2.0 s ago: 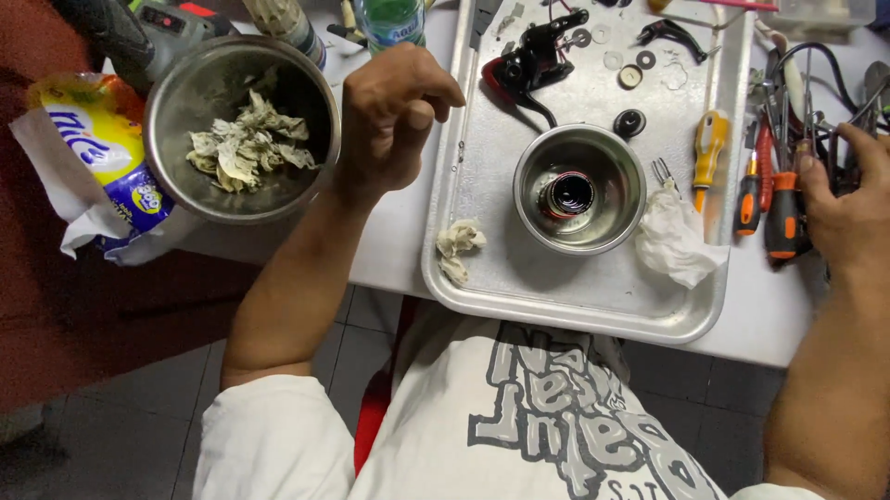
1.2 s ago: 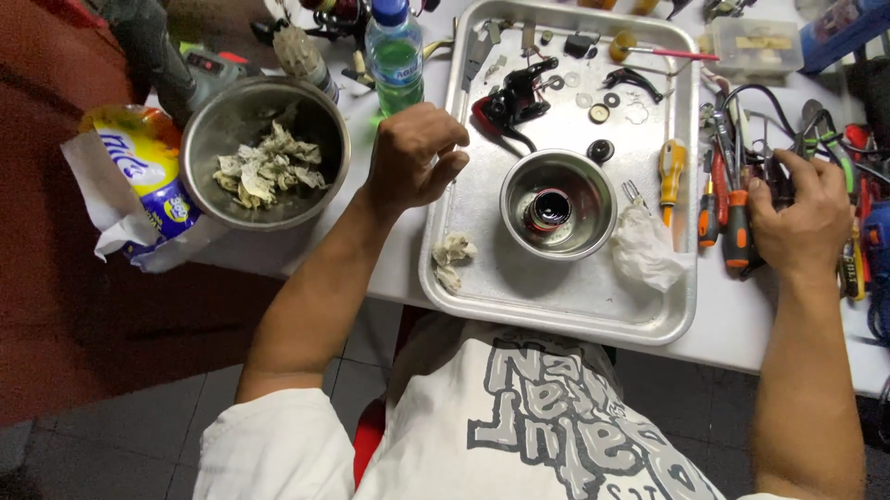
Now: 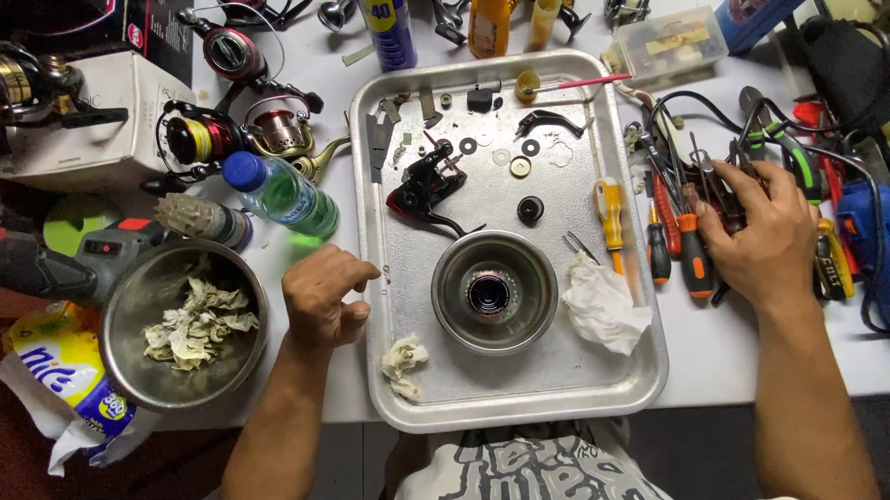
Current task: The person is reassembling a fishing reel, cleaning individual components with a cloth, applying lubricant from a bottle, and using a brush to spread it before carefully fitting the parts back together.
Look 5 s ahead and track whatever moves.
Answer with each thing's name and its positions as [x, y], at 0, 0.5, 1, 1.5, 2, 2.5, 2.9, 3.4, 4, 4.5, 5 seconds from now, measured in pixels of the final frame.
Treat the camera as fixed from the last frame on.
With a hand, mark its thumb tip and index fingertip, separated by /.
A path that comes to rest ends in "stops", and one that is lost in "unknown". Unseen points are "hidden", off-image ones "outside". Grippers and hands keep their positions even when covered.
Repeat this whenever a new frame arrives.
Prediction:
left hand: [363, 312]/[377, 280] [386, 302]/[384, 280] [384, 296]/[383, 279] [384, 288]/[385, 274] [373, 294]/[378, 279] [367, 292]/[375, 276] [364, 294]/[374, 280] [369, 299]/[377, 277] [377, 303]/[384, 280] [400, 308]/[396, 276] [452, 298]/[443, 262]
right hand: [703, 205]/[719, 164] [706, 200]/[722, 158] [720, 178]/[732, 147] [720, 185]/[735, 146] [712, 187]/[725, 152] [711, 187]/[723, 152] [709, 187]/[723, 149] [706, 187]/[726, 144] [746, 166]/[753, 125] outside [827, 230]/[852, 203]

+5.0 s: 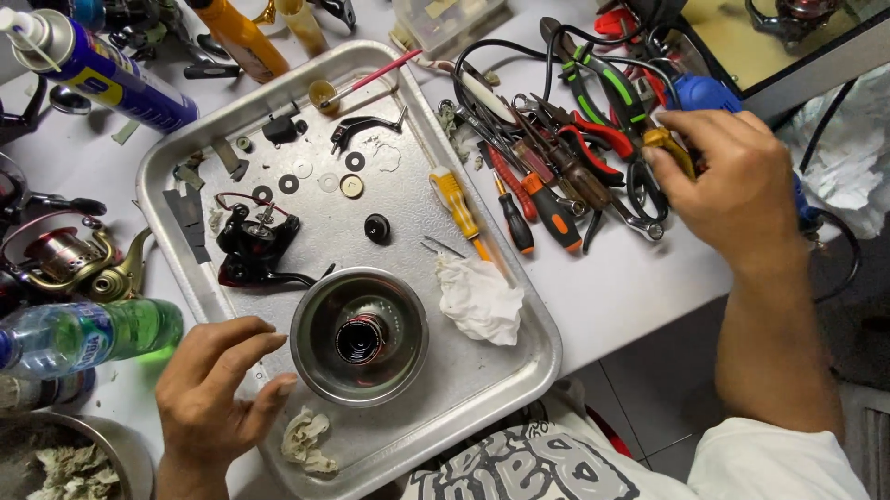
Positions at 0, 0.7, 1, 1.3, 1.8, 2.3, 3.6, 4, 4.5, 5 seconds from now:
metal tray: [345, 275] [345, 275] [345, 275] [345, 275] [345, 275] [358, 277] [353, 214] [326, 304] [355, 223] [332, 299]
large orange and black screwdriver: [553, 214] [563, 236] [563, 221] hidden hidden hidden hidden hidden hidden hidden
left hand: [293, 380]/[280, 338] [319, 353]/[311, 291] [253, 351]/[253, 313] [234, 359]/[195, 343] [261, 354]/[232, 326] [254, 359]/[225, 321] [8, 422]/outside outside outside outside
right hand: [650, 149]/[661, 114] [507, 180]/[513, 125] [518, 160]/[530, 97] [483, 200]/[495, 163] [495, 195]/[526, 182] [491, 195]/[523, 192] outside/[595, 19] unknown

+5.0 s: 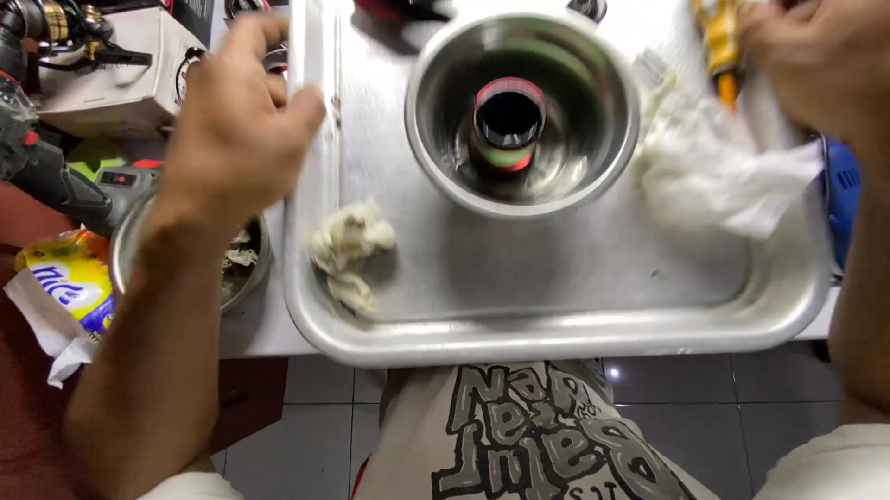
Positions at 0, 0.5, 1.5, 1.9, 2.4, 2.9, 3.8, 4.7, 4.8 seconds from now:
metal tray: [542, 111] [529, 180] [496, 180] [494, 173] stops
brown-handled screwdriver: hidden hidden hidden hidden hidden [777, 42] [720, 36] stops
silver ring wrench: hidden hidden hidden [741, 214] [734, 196] [728, 178] [730, 180] [719, 133] [719, 133]
left hand: [311, 92]/[308, 32] [375, 210]/[355, 163] [372, 206]/[360, 171] [376, 203]/[348, 172] [412, 143]/[406, 120] [415, 141]/[412, 126] [416, 149]/[413, 135] stops
right hand: outside/[793, 61] [671, 150]/[685, 157] [626, 151]/[636, 146] [684, 120]/[703, 89] [669, 128]/[675, 85] [762, 95]/[777, 46] [726, 166]/[767, 140] [736, 163]/[744, 149] [763, 158]/[774, 141]

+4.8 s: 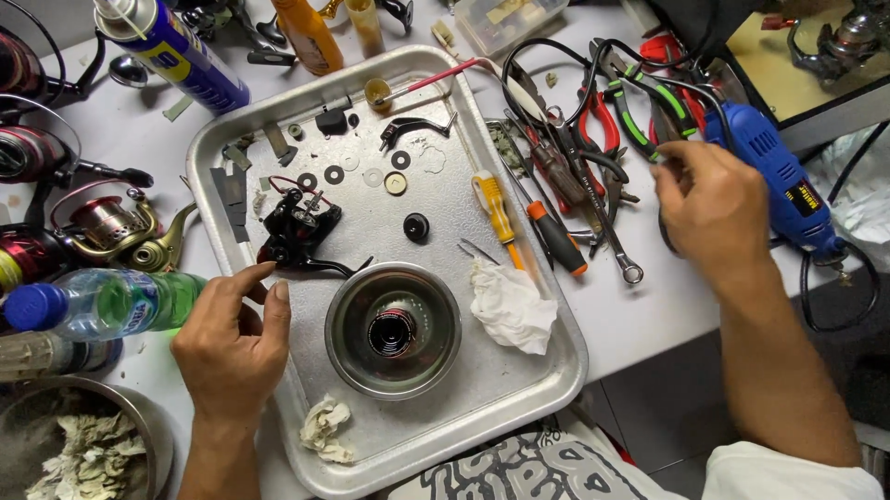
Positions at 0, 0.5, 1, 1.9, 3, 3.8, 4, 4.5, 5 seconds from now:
left hand: [279, 284]/[270, 268] [280, 284]/[272, 267] [284, 286]/[275, 265] [284, 285]/[275, 266] [304, 307]/[294, 297] [287, 298]/[270, 285] [260, 282]/[255, 257] [272, 279]/[266, 259] [255, 279]/[256, 274]
right hand: [657, 170]/[663, 149] [646, 189]/[677, 146] [620, 198]/[672, 152] [552, 187]/[566, 138] [465, 168]/[459, 148] [432, 60]/[441, 29] [473, 90]/[487, 73] [544, 79]/[552, 81] [538, 94]/[542, 85]

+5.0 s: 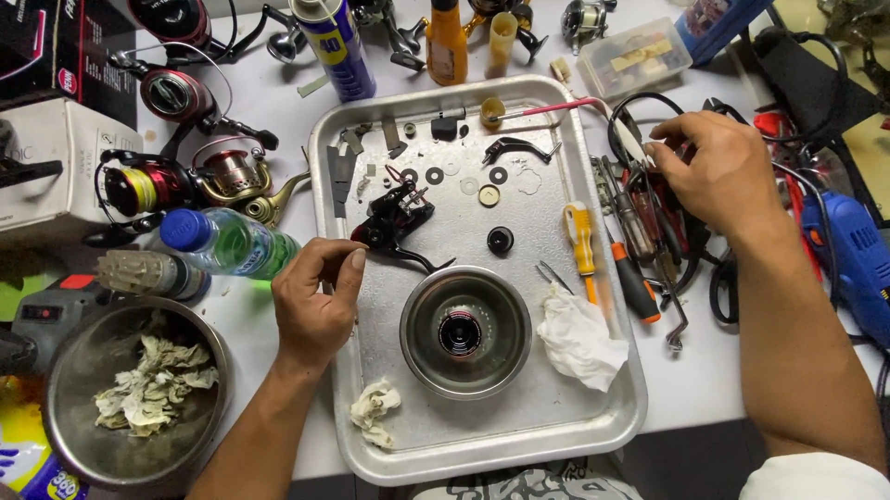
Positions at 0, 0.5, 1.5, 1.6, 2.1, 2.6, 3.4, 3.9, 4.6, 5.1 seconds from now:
black and red reel spool: [459, 333] [459, 333] [459, 333] [459, 333] [456, 329] [452, 332] [446, 313] [444, 317] [447, 324] [447, 339]
white and pink toothbrush: [626, 136] [603, 109] [623, 149] [626, 154] [503, 316] [502, 323] [504, 311] [509, 321] [523, 328] [518, 323]
left hand: [361, 255]/[361, 251] [368, 254]/[368, 256] [456, 363]/[452, 292] [457, 362]/[451, 294] [456, 356]/[453, 302] [457, 354]/[444, 311] [455, 338]/[439, 288] [456, 343]/[436, 292] [467, 332]/[458, 304] [469, 357]/[460, 304]
right hand: [654, 145]/[657, 137] [608, 118]/[627, 106] unknown

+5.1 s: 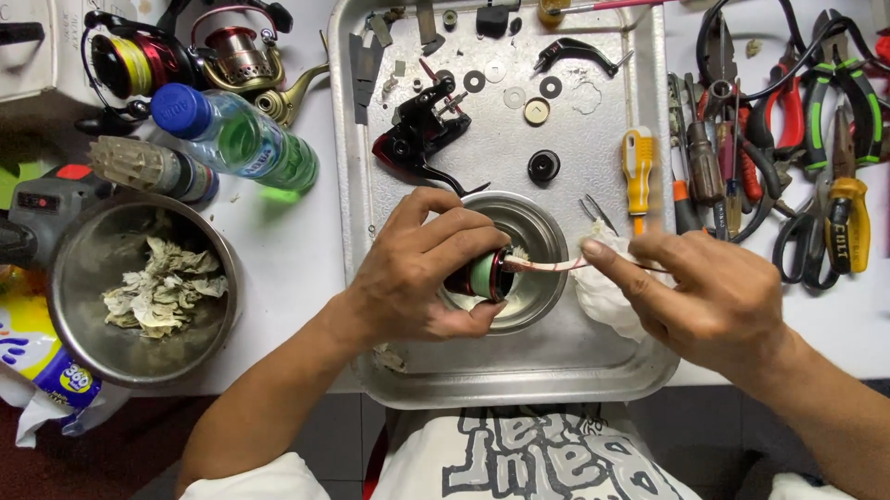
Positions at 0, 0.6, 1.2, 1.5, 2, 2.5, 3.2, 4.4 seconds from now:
black and red reel spool: [480, 274] [483, 260] [492, 248] [484, 253] [477, 286] [474, 273] [507, 235] [493, 257]
white and pink toothbrush: [559, 265] [561, 255] [557, 275] [546, 267] [566, 277] [562, 255] [582, 256] [573, 246]
left hand: [502, 296]/[501, 237] [497, 283]/[505, 225] [507, 229]/[514, 224] [509, 264]/[501, 219] [492, 326]/[513, 278] [492, 308]/[508, 245] [536, 232]/[538, 222] [513, 296]/[523, 230]
right hand: [618, 265]/[586, 250] [612, 274]/[576, 250] [599, 318]/[564, 279] [599, 304]/[565, 267] [614, 238]/[569, 248] [618, 212]/[572, 216] [626, 287]/[576, 284] [621, 223]/[578, 216]

